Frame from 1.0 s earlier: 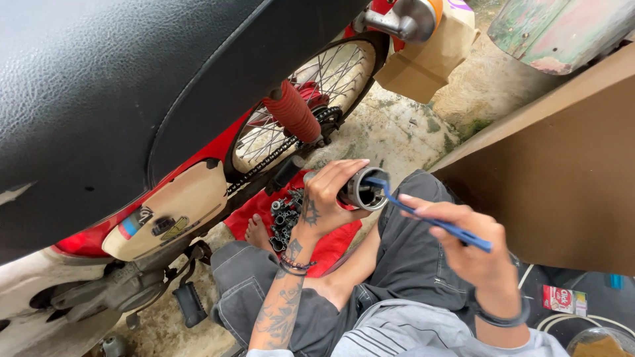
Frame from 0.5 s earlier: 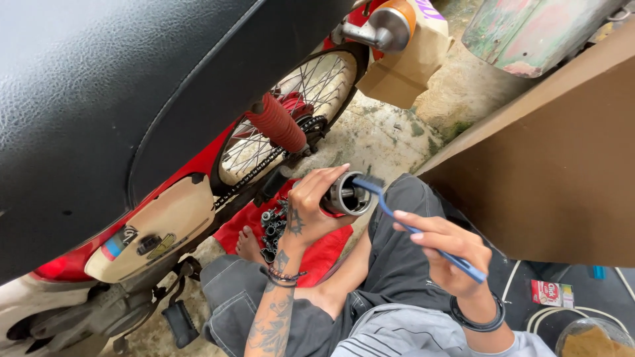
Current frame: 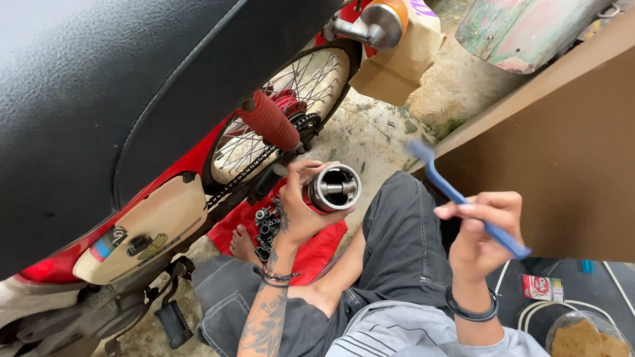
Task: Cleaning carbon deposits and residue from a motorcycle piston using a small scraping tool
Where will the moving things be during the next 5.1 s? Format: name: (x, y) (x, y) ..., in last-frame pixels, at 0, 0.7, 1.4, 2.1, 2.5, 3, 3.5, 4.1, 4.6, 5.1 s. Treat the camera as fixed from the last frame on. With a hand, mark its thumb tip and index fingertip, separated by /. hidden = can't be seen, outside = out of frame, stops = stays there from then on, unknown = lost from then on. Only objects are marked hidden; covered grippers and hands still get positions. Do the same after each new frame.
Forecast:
silver metal piston: (332, 188) (311, 179) (316, 186) (311, 190) (328, 195) (327, 196) (328, 199) (326, 196) (326, 186) (332, 186)
blue-handled small brush: (466, 204) (348, 214) (358, 226) (350, 231) (373, 209) (379, 206) (374, 212) (366, 221) (372, 201) (373, 204)
left hand: (352, 207)/(322, 166) (297, 172)/(315, 156) (308, 170)/(314, 158) (288, 170)/(326, 168) (315, 177)/(335, 172) (315, 179)/(336, 179) (318, 181)/(339, 181) (317, 180)/(337, 181) (324, 176)/(327, 158) (330, 179)/(334, 161)
right hand: (471, 220)/(460, 213) (361, 239)/(355, 227) (367, 233)/(363, 262) (359, 243)/(357, 261) (378, 204)/(370, 224) (374, 208)/(388, 218) (374, 209)/(387, 220) (367, 215)/(381, 226) (369, 201)/(384, 207) (370, 205)/(386, 210)

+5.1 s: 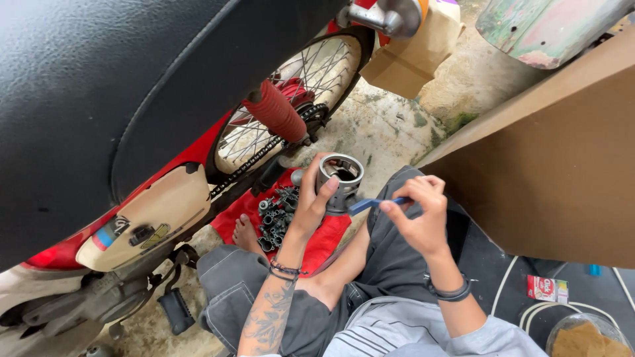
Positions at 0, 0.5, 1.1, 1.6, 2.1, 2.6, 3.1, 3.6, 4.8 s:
blue-handled small brush: (381, 202) (384, 200) (393, 194) (385, 201) (384, 203) (399, 187) (370, 203) (359, 214) (381, 197)
left hand: (338, 176)/(343, 156) (334, 174)/(354, 162) (343, 180)/(349, 160) (342, 183)/(345, 158) (339, 181)/(346, 159) (324, 176)/(343, 158) (322, 176)/(337, 153) (304, 168)/(329, 155) (332, 175)/(347, 169)
right hand: (378, 204)/(394, 208) (378, 200)/(401, 203) (382, 194)/(409, 202) (376, 199)/(405, 206) (373, 200)/(402, 208) (388, 182)/(413, 195) (373, 200)/(376, 225) (361, 207)/(372, 229) (382, 198)/(391, 222)

